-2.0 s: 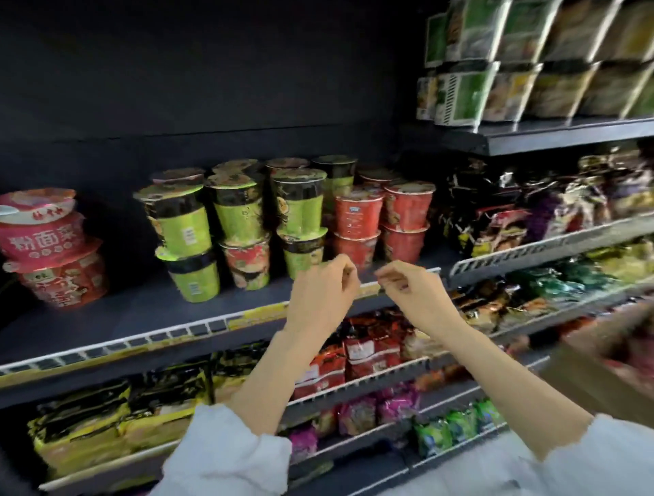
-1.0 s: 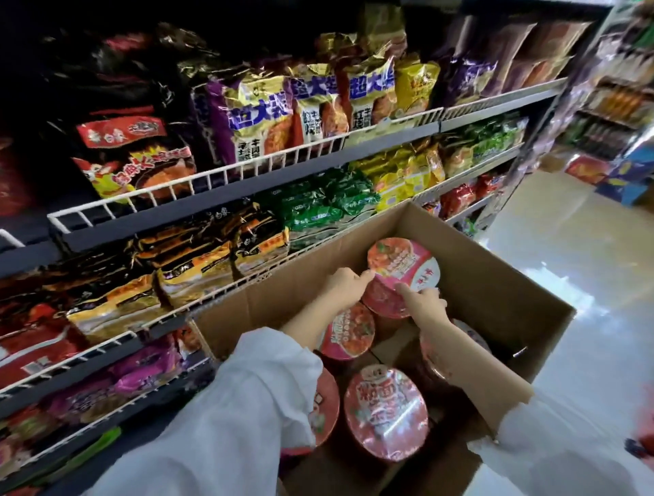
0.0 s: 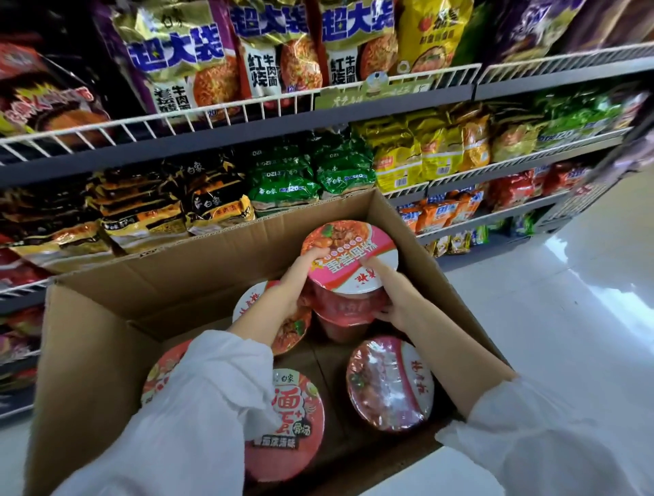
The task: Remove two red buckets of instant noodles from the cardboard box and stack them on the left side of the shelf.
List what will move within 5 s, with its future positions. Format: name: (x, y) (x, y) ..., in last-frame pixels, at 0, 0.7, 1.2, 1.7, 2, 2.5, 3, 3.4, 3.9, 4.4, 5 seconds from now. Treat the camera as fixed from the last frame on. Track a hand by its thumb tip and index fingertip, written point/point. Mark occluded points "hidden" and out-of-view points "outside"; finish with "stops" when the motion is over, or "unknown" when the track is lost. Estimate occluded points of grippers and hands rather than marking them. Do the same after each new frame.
pink noodle bucket with pink-and-white lid: (349, 266) (87, 247) hidden hidden hidden outside outside outside stops
red noodle bucket: (345, 322) (182, 334) outside outside outside outside outside outside stops
left hand: (333, 252)/(338, 269) outside/(28, 243) unknown
right hand: (358, 259)/(365, 271) (138, 205)/(137, 244) unknown

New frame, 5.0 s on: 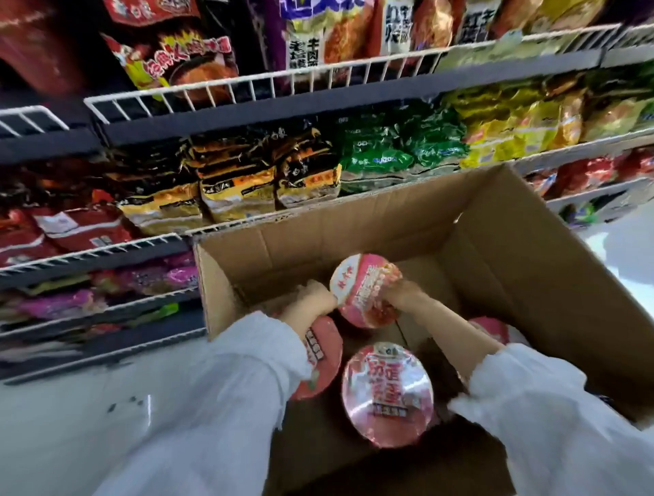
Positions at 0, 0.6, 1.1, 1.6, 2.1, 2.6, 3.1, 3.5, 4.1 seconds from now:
pink noodle bucket with pink-and-white lid: (366, 290) (363, 274) (296, 318) (306, 314) (344, 221) hidden hidden hidden outside
red noodle bucket: (319, 356) (319, 356) (319, 356) (322, 361) (335, 295) (32, 306) outside outside outside
left hand: (338, 295)/(317, 293) (340, 267)/(312, 280) (286, 325)/(268, 348) (295, 318)/(294, 336) (312, 227)/(288, 264) unknown
right hand: (386, 286)/(391, 284) (391, 263)/(398, 258) (321, 295)/(328, 293) (326, 300)/(321, 308) (420, 155)/(356, 197) unknown

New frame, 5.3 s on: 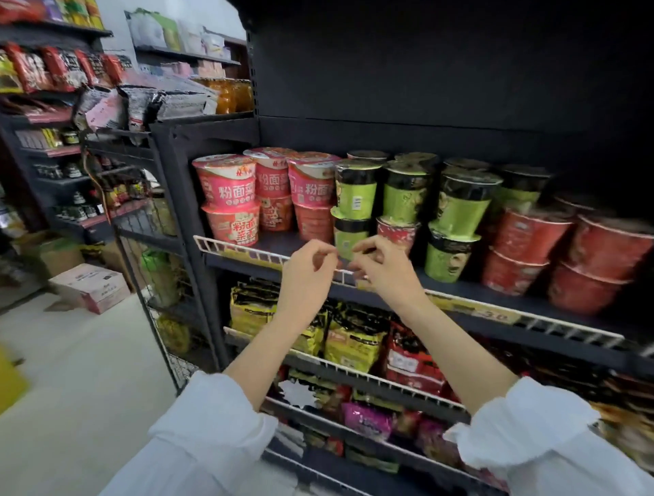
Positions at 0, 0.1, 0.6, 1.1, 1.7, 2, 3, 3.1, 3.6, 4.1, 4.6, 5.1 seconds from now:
pink noodle bucket with pink-and-white lid: hidden hidden hidden hidden hidden outside outside outside outside outside outside (448, 265)
red noodle bucket: outside outside outside outside outside outside outside outside outside outside outside (432, 367)
left hand: (331, 253)/(340, 255) (384, 291)/(391, 294) outside outside outside outside outside outside outside outside outside (461, 243)/(448, 275)
right hand: (353, 257)/(349, 253) (408, 294)/(407, 291) outside outside outside outside outside outside outside unknown

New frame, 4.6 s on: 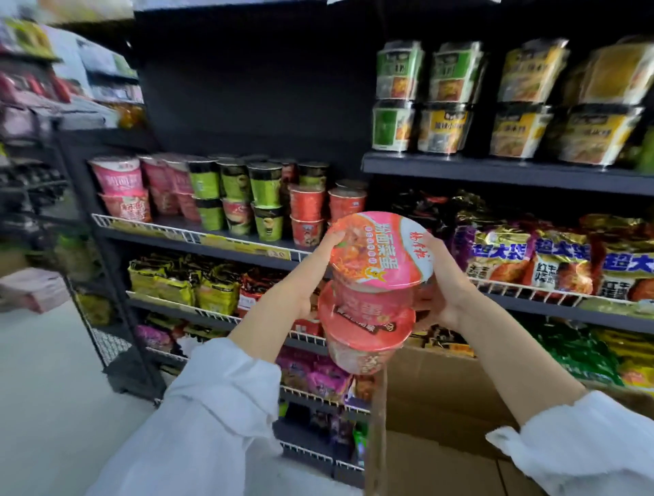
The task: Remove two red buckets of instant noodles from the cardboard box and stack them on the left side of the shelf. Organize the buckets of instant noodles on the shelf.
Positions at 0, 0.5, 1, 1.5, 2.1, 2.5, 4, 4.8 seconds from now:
pink noodle bucket with pink-and-white lid: (378, 264) (207, 210) (166, 162) (190, 187) (192, 189) (182, 192) (182, 192) hidden
red noodle bucket: (365, 337) (191, 265) (156, 203) (183, 223) stops
left hand: (345, 230)/(346, 257) (145, 179)/(159, 200) (120, 134)/(134, 148) (141, 161)/(153, 181) (138, 158)/(141, 151) (200, 166)/(204, 168) (315, 201)/(322, 187) (327, 186)/(327, 192)
right hand: (422, 235)/(398, 260) (211, 186)/(201, 204) (164, 141)/(161, 155) (170, 156)/(168, 170) (166, 165)/(171, 171) (215, 173)/(211, 173) (333, 220)/(339, 189) (334, 184)/(345, 183)

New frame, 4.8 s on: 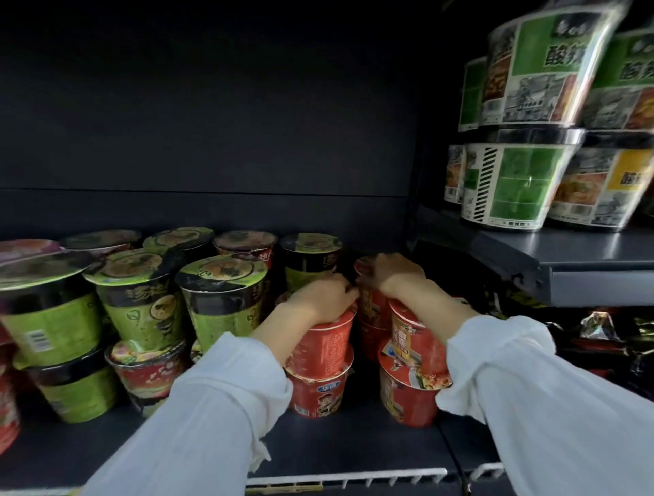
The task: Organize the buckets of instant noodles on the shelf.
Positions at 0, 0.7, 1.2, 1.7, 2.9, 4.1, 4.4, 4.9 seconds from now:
left hand: (357, 289)/(347, 292) (360, 288)/(353, 293) (367, 304)/(364, 290) stops
right hand: (361, 277)/(373, 269) (381, 282)/(379, 279) (364, 281)/(377, 279) (361, 282)/(371, 271) (365, 288)/(375, 264) (343, 275)/(378, 254) (365, 285)/(366, 267) (361, 279)/(364, 260)

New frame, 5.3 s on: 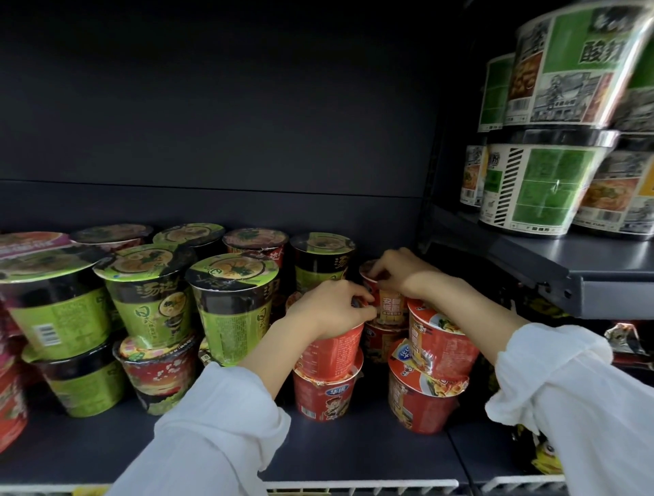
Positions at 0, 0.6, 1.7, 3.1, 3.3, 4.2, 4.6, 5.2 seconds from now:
small red noodle cup: (442, 342) (448, 345) (458, 357) (439, 348) stops
small red noodle cup: (424, 397) (424, 397) (441, 416) (419, 400) stops
small red noodle cup: (387, 294) (418, 323) stops
left hand: (377, 307)/(377, 297) (388, 298)/(377, 291) (435, 400)/(418, 373) (325, 329)/(322, 299) (347, 325)/(338, 282) (317, 337)/(332, 295) (319, 338)/(334, 295) (325, 352)/(321, 290)
right hand: (376, 281)/(367, 278) (387, 307)/(403, 279) (430, 339)/(415, 305) (361, 295)/(343, 272) (337, 269)/(327, 232) (336, 262)/(327, 235) (324, 259)/(331, 234) (335, 297)/(336, 281)

